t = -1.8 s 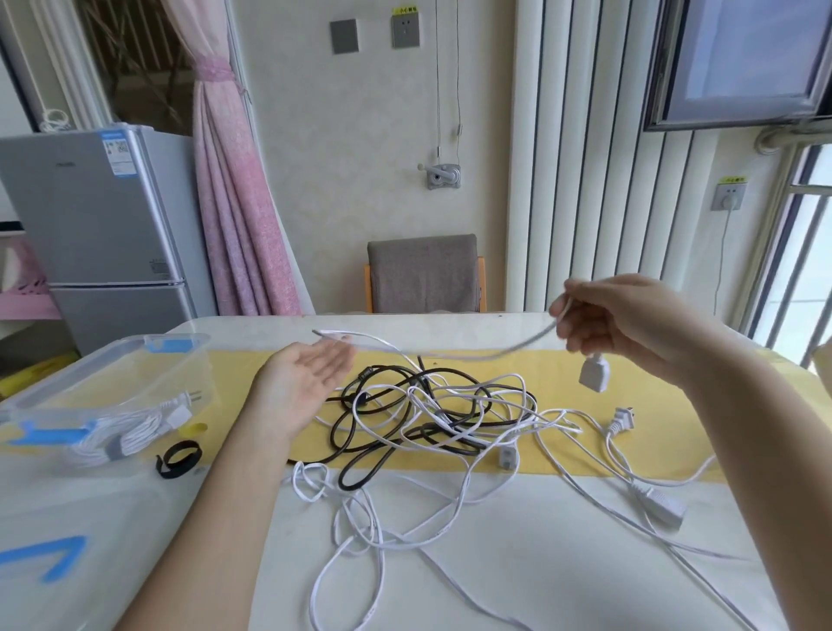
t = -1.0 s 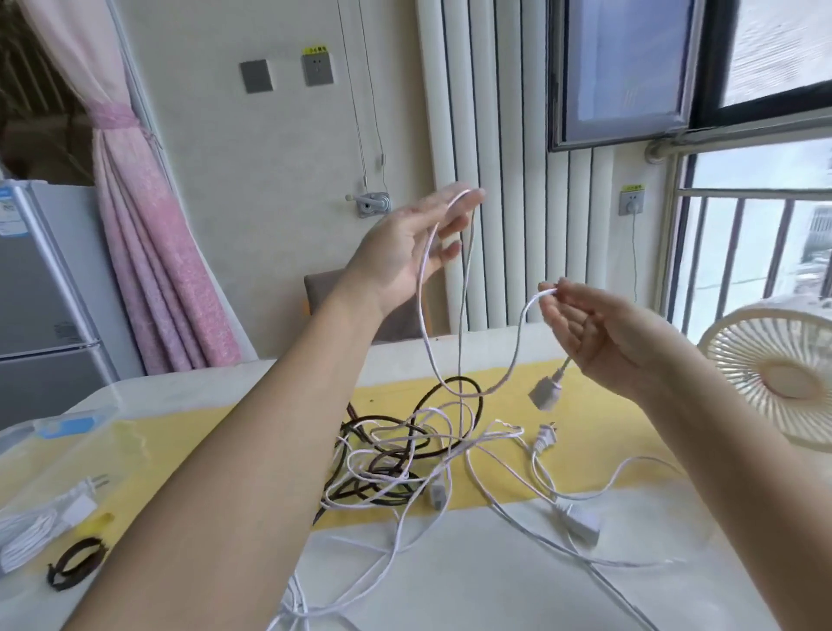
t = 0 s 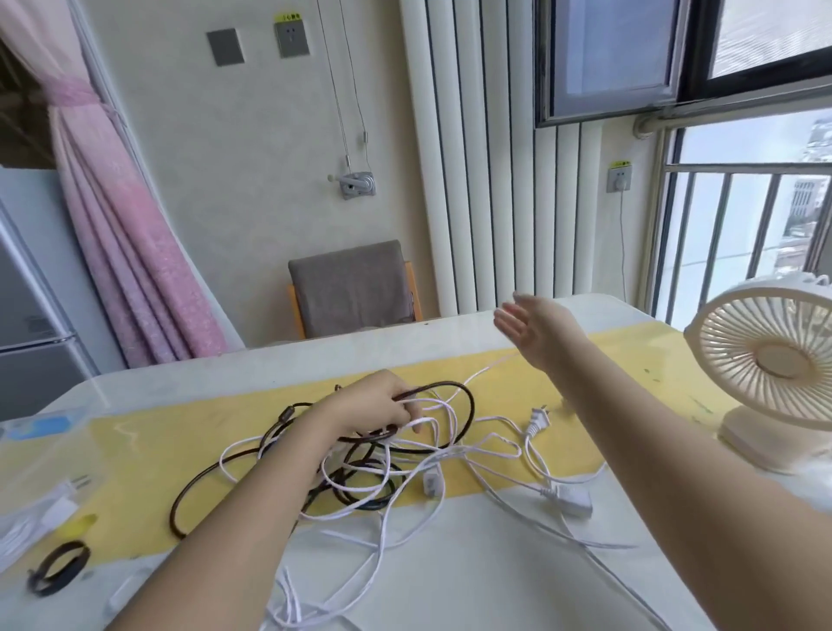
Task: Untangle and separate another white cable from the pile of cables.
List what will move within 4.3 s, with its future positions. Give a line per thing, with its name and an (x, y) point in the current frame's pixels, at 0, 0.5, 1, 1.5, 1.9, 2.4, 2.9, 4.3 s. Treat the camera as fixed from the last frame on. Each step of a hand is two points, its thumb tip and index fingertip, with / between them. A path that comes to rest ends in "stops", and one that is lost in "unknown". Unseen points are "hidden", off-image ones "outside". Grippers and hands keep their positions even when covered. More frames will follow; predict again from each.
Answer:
long white extension cable: (462, 453) (429, 458) (425, 347) (441, 355) (468, 352) (459, 433) (463, 449) (433, 399)
black cable: (351, 455) (301, 448) (297, 418) (345, 422) (238, 424) (271, 443) (257, 438) (261, 455)
short white cable: (364, 462) (304, 451) (286, 420) (323, 451) (254, 396) (277, 444) (269, 434) (307, 457)
left hand: (403, 419)/(417, 431) (319, 401)/(321, 390) (230, 352)/(224, 367) (371, 399)/(355, 405) (137, 342)/(145, 339) (214, 394)/(202, 371) (383, 437)/(381, 425) (246, 395)/(260, 344)
right hand: (510, 300)/(503, 298) (437, 455)/(425, 460) (458, 255)/(456, 266) (540, 175)/(524, 179) (548, 219)/(538, 228) (454, 378)/(456, 382) (401, 422)/(418, 433) (445, 285)/(419, 281)

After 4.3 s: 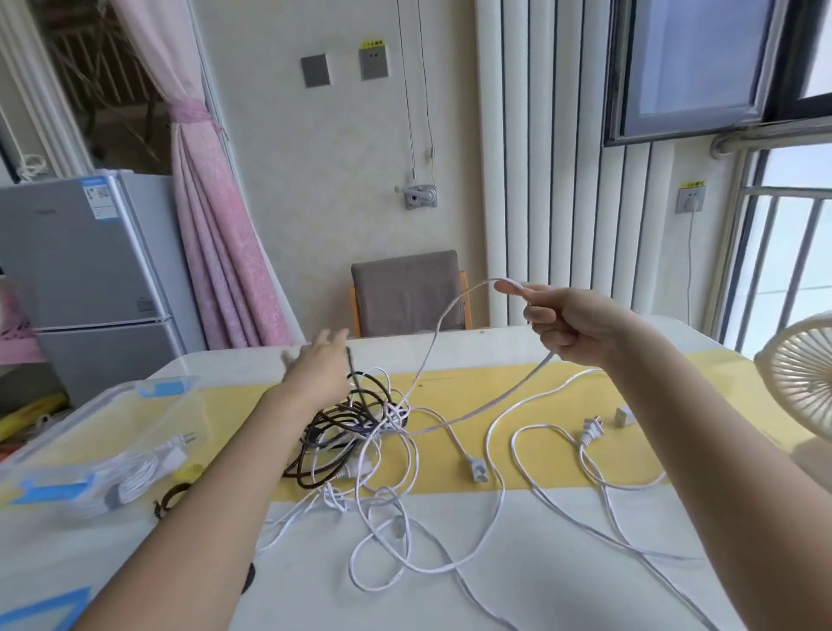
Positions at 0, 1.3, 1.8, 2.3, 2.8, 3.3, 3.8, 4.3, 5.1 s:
long white extension cable: (501, 397) (526, 434) (518, 395) (519, 444) (564, 434) (556, 403) (543, 444) (512, 440) (540, 424)
black cable: (338, 432) (285, 451) (350, 414) (325, 433) (328, 438) (312, 445) (282, 465) (312, 457) (256, 474)
short white cable: (370, 442) (345, 479) (378, 448) (353, 452) (357, 458) (340, 443) (380, 440) (348, 455) (285, 447)
left hand: (331, 378)/(343, 336) (365, 392)/(376, 348) (371, 448)/(362, 430) (289, 455)/(295, 438) (357, 433)/(364, 404) (238, 419)/(237, 420) (371, 457)/(376, 435) (347, 457)/(334, 462) (367, 471)/(356, 432)
right hand: (519, 294)/(495, 290) (384, 425)/(398, 422) (500, 267)/(496, 283) (456, 384)/(433, 389) (383, 377)/(387, 399) (592, 253)/(573, 266) (555, 326)/(548, 320) (484, 285)/(476, 290) (362, 438)/(361, 412)

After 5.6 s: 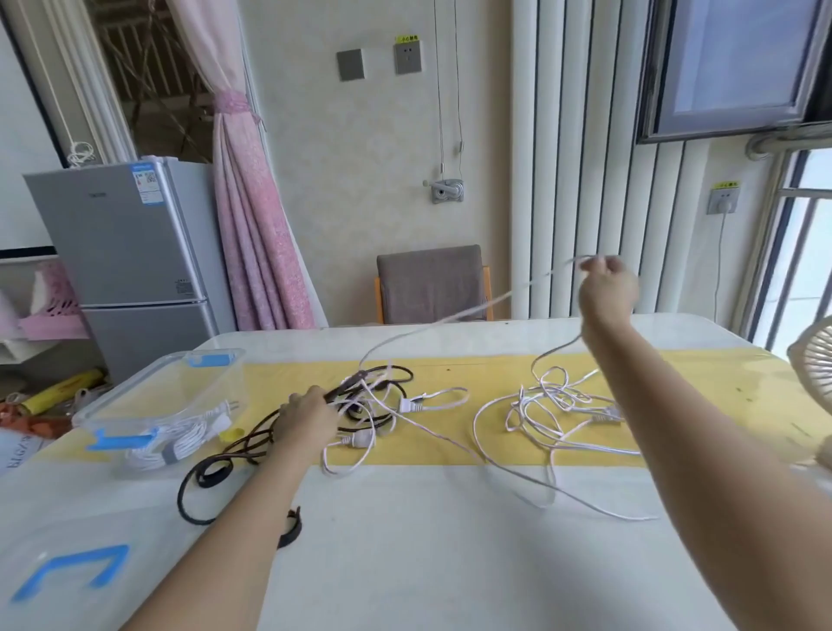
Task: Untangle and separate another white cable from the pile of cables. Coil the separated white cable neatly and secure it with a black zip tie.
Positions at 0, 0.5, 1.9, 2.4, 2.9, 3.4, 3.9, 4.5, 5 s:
long white extension cable: (553, 403) (581, 404) (529, 396) (494, 401) (543, 397) (548, 408) (547, 409) (503, 430) (539, 398)
black cable: (286, 429) (306, 414) (310, 455) (346, 436) (328, 441) (307, 446) stops
short white cable: (364, 423) (373, 421) (358, 406) (376, 423) (376, 422) (345, 396) stops
curled black tie strap: (289, 528) (289, 528) hidden (304, 511) (284, 522) hidden hidden (289, 507) (289, 507)
left hand: (320, 406)/(316, 401) (380, 359)/(402, 370) (393, 421)/(380, 404) (381, 356)/(382, 368) (339, 403)/(330, 413) (500, 344)/(506, 368) (427, 381)/(451, 373) (448, 370)/(463, 381) (365, 341)/(387, 325)
right hand: (595, 266)/(575, 265) (417, 359)/(383, 311) (503, 241)/(499, 256) (391, 351)/(395, 359) (545, 191)/(535, 212) (493, 295)/(501, 317) (603, 281)/(597, 298) (433, 382)/(436, 381) (417, 406)/(434, 419)

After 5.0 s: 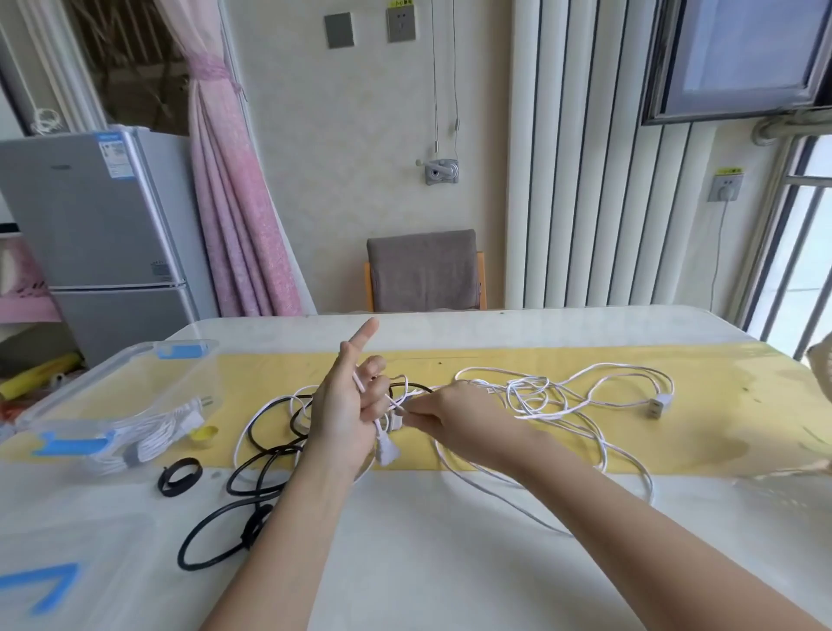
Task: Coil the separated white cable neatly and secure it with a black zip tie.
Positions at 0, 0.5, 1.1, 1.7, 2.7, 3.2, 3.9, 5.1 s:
long white extension cable: (539, 403) (531, 408) (521, 428) (520, 407) (501, 411) (509, 403) (510, 437) (520, 414)
left hand: (347, 337)/(373, 320) (330, 339)/(352, 321) (396, 369)/(425, 380) (448, 396)/(444, 446) (393, 386)/(335, 425) (319, 328)/(336, 351) (357, 339)/(379, 374) (457, 378)/(444, 424)
right hand: (405, 409)/(424, 423) (403, 433)/(398, 438) (405, 437)/(420, 454) (487, 313)/(499, 321) (475, 314)/(468, 321) (378, 431)/(383, 450) (412, 416)/(416, 426) (472, 346)/(469, 347)

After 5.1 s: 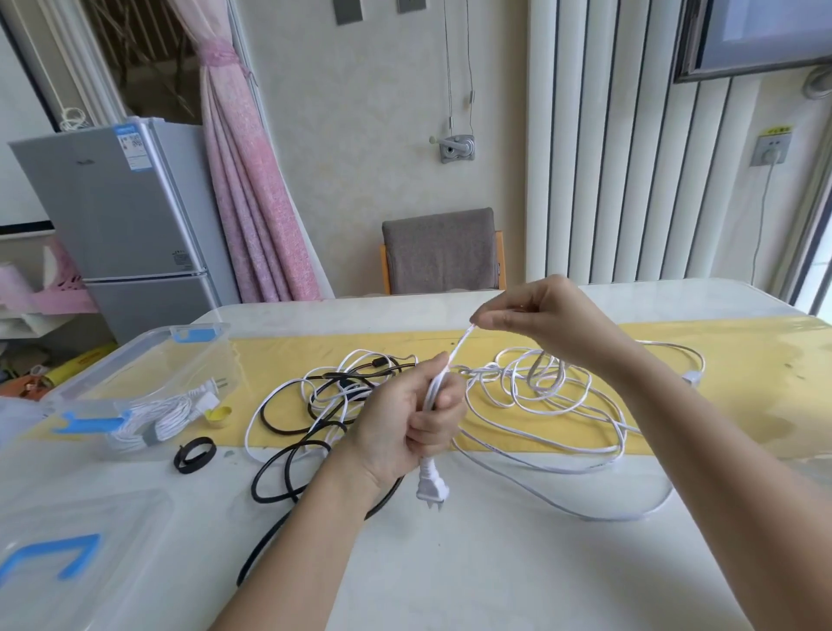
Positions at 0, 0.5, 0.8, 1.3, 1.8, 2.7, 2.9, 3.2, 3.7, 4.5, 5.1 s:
long white extension cable: (526, 390) (537, 389) (536, 382) (525, 442) (530, 419) (520, 407) (520, 419) (493, 422) (532, 392) (536, 429) (523, 399)
left hand: (459, 354)/(444, 400) (383, 346)/(386, 334) (359, 333)/(381, 331) (391, 340)/(419, 340) (461, 361)/(430, 406) (466, 363)/(431, 404) unknown
right hand: (476, 320)/(474, 322) (443, 400)/(413, 405) (433, 418)/(413, 422) (441, 436)/(442, 433) (462, 402)/(463, 359) (457, 355)/(452, 358) (464, 370)/(444, 371) (444, 349)/(451, 353) (414, 436)/(429, 441) (455, 407)/(466, 414) (501, 305)/(490, 310)

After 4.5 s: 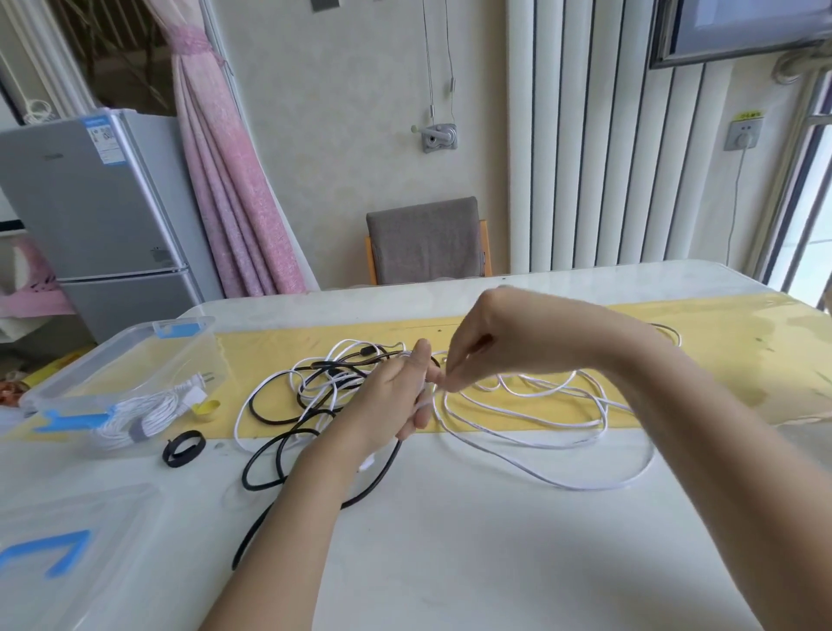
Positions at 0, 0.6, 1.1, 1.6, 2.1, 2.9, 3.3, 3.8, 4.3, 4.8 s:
long white extension cable: (520, 403) (507, 375) (511, 368) (510, 361) (504, 374) (478, 386) (502, 374) (498, 402) (529, 393) (501, 413)
left hand: (432, 337)/(441, 399) (416, 327)/(389, 363) (351, 311)/(357, 312) (431, 339)/(433, 383) (444, 337)/(411, 416) (354, 314)/(344, 333) (336, 317)/(381, 328) (423, 335)/(450, 403) (435, 368)/(410, 423) (332, 323)/(314, 342)
right hand: (442, 386)/(453, 392) (484, 286)/(474, 292) (399, 421)/(393, 436) (412, 432)/(426, 448) (470, 319)/(493, 318) (454, 358)/(463, 379) (408, 435)/(444, 447) (467, 331)/(426, 348) (555, 257)/(531, 262) (489, 368)/(452, 390)

